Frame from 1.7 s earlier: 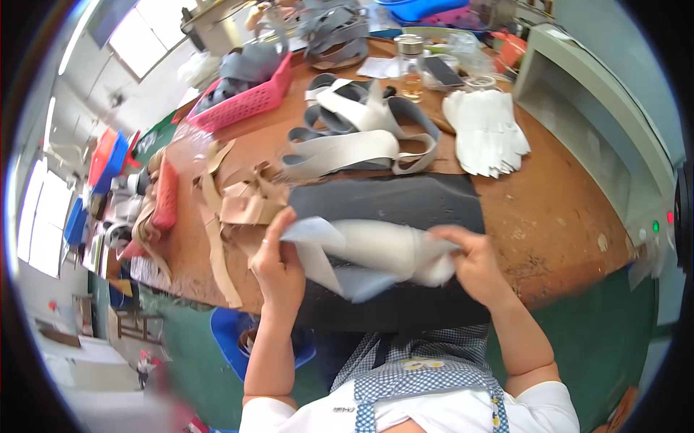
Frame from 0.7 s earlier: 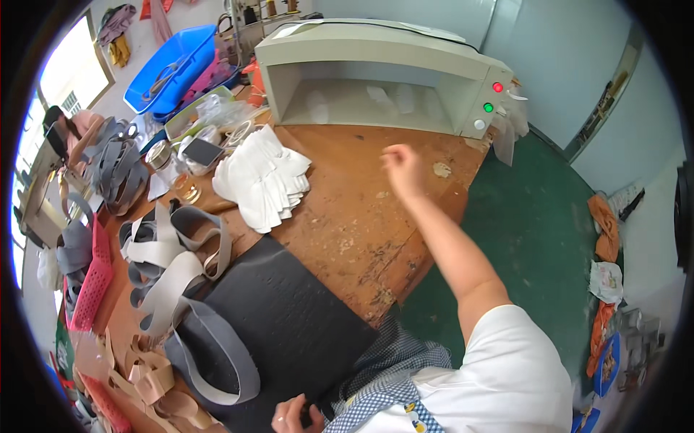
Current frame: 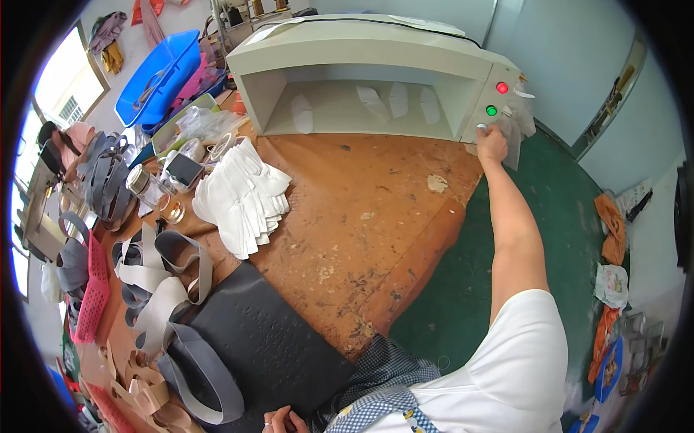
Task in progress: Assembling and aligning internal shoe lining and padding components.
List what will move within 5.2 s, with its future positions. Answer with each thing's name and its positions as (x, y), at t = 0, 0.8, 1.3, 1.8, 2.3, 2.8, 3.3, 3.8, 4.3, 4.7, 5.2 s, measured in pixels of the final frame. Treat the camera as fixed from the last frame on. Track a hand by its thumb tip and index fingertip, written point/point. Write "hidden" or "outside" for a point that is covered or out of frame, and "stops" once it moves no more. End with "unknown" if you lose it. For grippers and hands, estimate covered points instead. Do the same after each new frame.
beige shoe lining strip: (146, 388) (146, 388) (146, 388) (138, 390) (151, 407) (134, 382) (127, 366) (216, 368) (235, 323) (266, 289) (258, 341)
left hand: (287, 410)/(287, 408) (299, 406)/(295, 404) (219, 432)/(216, 432) (118, 385)/(122, 385) (132, 392)/(136, 397) (105, 392)/(105, 394) (169, 387)/(155, 387) (129, 396)/(106, 385) (180, 359)/(174, 350) (203, 416)/(179, 396) (261, 383)/(263, 379)
right hand: (477, 129)/(487, 130) (336, 171)/(333, 167) (195, 301)/(193, 301) (213, 336)/(208, 338) (142, 402)/(141, 398) (108, 362)/(114, 367) (103, 333)/(105, 335) (195, 286)/(196, 287) (299, 260)/(291, 269) (273, 309)/(267, 305) (264, 372)/(261, 367)

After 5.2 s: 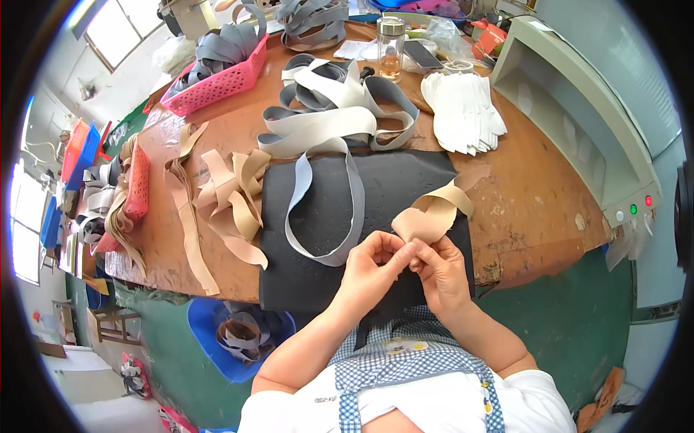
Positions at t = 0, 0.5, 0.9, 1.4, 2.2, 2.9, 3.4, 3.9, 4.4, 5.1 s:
blue-grey shoe upper loop: (327, 204) (327, 204) (327, 204) (327, 204) (324, 220) (352, 231) (355, 229) (356, 226) (349, 232) (346, 229)
beige shoe lining strip: (432, 214) (429, 225) (435, 224) (482, 344) (345, 271) (354, 264) (356, 262) (352, 269) stops
left hand: (413, 248)/(406, 248) (404, 248)/(400, 248) (401, 251)/(406, 251) (325, 268)/(322, 232) (333, 265)/(337, 248) (356, 269)/(350, 246) (356, 266)/(353, 245) (348, 268)/(342, 255) (347, 279)/(342, 269) (342, 274)/(334, 264)
right hand: (420, 242)/(418, 236) (416, 256)/(414, 242) (426, 260)/(425, 249) (495, 331)/(480, 330) (371, 241)/(355, 226) (383, 256)/(368, 251) (384, 253)/(371, 248) (383, 244)/(389, 234) (366, 247)/(359, 233) (351, 253)/(348, 234)

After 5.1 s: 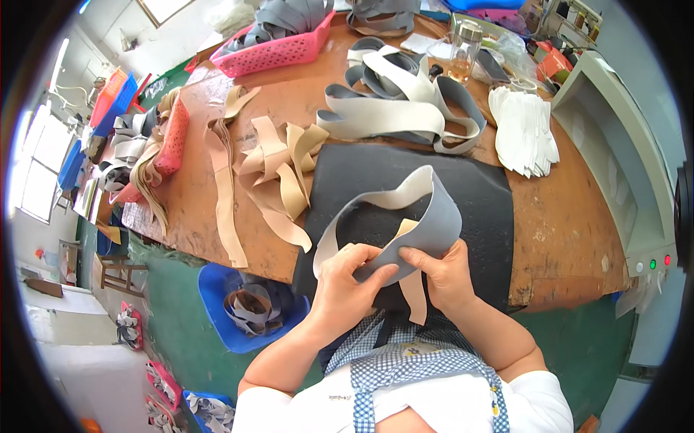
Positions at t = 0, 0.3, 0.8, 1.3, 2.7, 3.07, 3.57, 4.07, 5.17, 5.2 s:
blue-grey shoe upper loop: (408, 227) (426, 205) (416, 219) (406, 232) (388, 249) (384, 258) (383, 257) (384, 261) (372, 267) (371, 266)
beige shoe lining strip: (410, 271) (407, 166) (406, 194) (409, 206) (362, 243) (341, 248) (339, 247) (338, 247) (329, 256) (329, 255)
left hand: (391, 272)/(385, 261) (381, 252)/(384, 233) (387, 270)/(386, 250) (383, 267)/(379, 259) (398, 267)/(390, 259) (396, 267)/(390, 259) (391, 260)/(388, 257) (395, 265)/(394, 262) (387, 258)/(385, 256) (386, 259)/(384, 256)
right hand: (405, 252)/(405, 232) (436, 218)/(431, 197) (416, 236)/(417, 217) (428, 227)/(427, 210) (401, 253)/(403, 228) (411, 242)/(408, 224) (405, 244)/(403, 228) (406, 241)/(407, 222) (406, 236)/(407, 230) (408, 232)/(409, 227)

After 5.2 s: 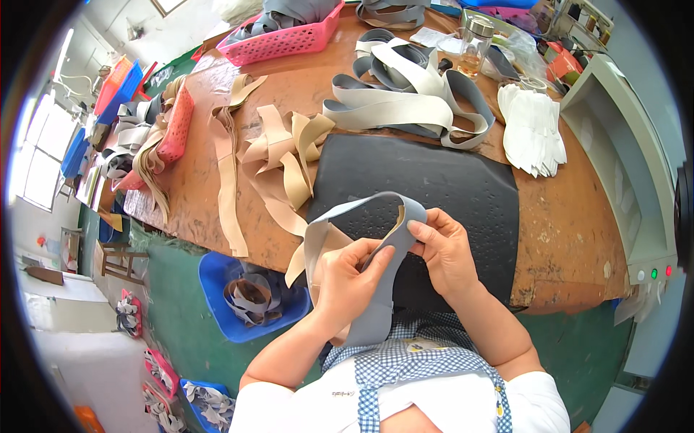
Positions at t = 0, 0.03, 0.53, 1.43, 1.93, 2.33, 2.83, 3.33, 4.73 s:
blue-grey shoe upper loop: (374, 260) (374, 260) (367, 270) (367, 249) (380, 162) (409, 198) (432, 217) (400, 217) (378, 214)
beige shoe lining strip: (331, 247) (331, 246) (323, 254) (314, 259) (350, 207) (390, 223) (468, 216) (435, 209) (413, 204)
left hand: (391, 252)/(389, 249) (389, 253)/(387, 249) (392, 245)/(390, 243) (396, 246)/(396, 248) (356, 260)/(361, 251) (403, 276)/(415, 257) (406, 253)/(420, 240) (386, 242)/(394, 224) (399, 260)/(398, 243)
right hand: (411, 230)/(412, 224) (413, 226)/(414, 221) (406, 240)/(406, 232) (399, 206)/(410, 184) (433, 60)/(432, 62) (422, 286)/(407, 239) (444, 291)/(453, 283) (426, 273)/(431, 268) (404, 282)/(413, 276)

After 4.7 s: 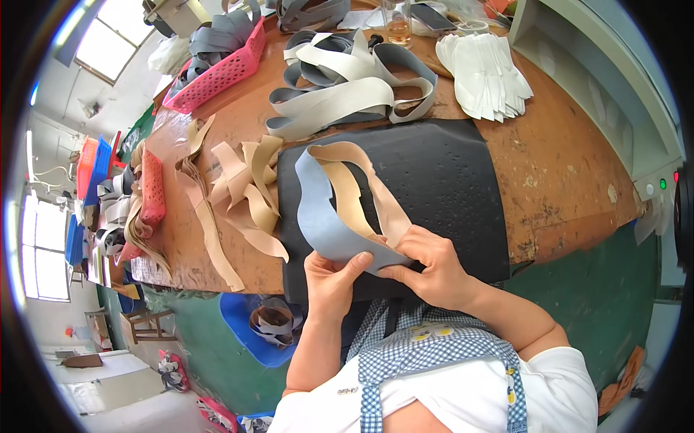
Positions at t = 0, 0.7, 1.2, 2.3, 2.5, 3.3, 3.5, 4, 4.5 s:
blue-grey shoe upper loop: (336, 216) (345, 218) (349, 220) (348, 222) (347, 220) (345, 229) (345, 232) stops
beige shoe lining strip: (369, 195) (379, 199) (387, 201) (386, 204) (388, 203) (379, 208) (379, 207) stops
left hand: (369, 256)/(365, 239) (368, 251)/(364, 241) (379, 261)/(375, 248) (351, 253)/(349, 248) (356, 255)/(353, 250) (351, 255)/(349, 250) (353, 256)/(352, 252) (357, 258)/(354, 250) (344, 241)/(342, 239)
right hand: (385, 275)/(392, 266) (396, 273)/(406, 265) (394, 268)/(404, 265) (390, 270)/(398, 270) (386, 271)/(393, 271) (379, 271)/(382, 270) (376, 269)/(375, 265) (373, 259)/(376, 256) (379, 261)/(382, 262)

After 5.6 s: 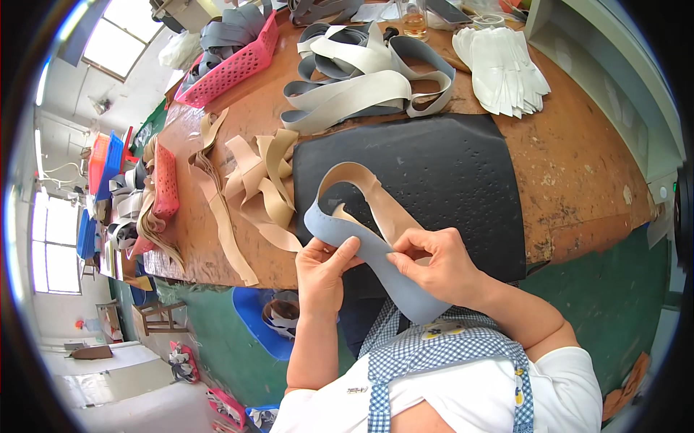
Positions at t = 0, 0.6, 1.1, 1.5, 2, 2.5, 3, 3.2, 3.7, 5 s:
blue-grey shoe upper loop: (369, 240) (372, 240) (379, 242) (379, 244) (422, 209) (420, 211) (439, 219) (436, 235) (435, 231) (404, 216)
beige shoe lining strip: (382, 206) (381, 201) (383, 198) (391, 199) (450, 267) (434, 236) (419, 244) (482, 252) (456, 254) (384, 253)
left hand: (353, 240)/(349, 231) (354, 238)/(350, 228) (367, 244)/(362, 232) (352, 233)/(347, 233) (427, 281)/(434, 256) (398, 270)/(415, 235) (453, 271)/(462, 249) (476, 267)/(479, 251) (431, 247)/(432, 241) (418, 267)/(418, 256)
right hand: (393, 259)/(394, 259) (394, 251)/(394, 251) (392, 244)/(390, 242) unknown

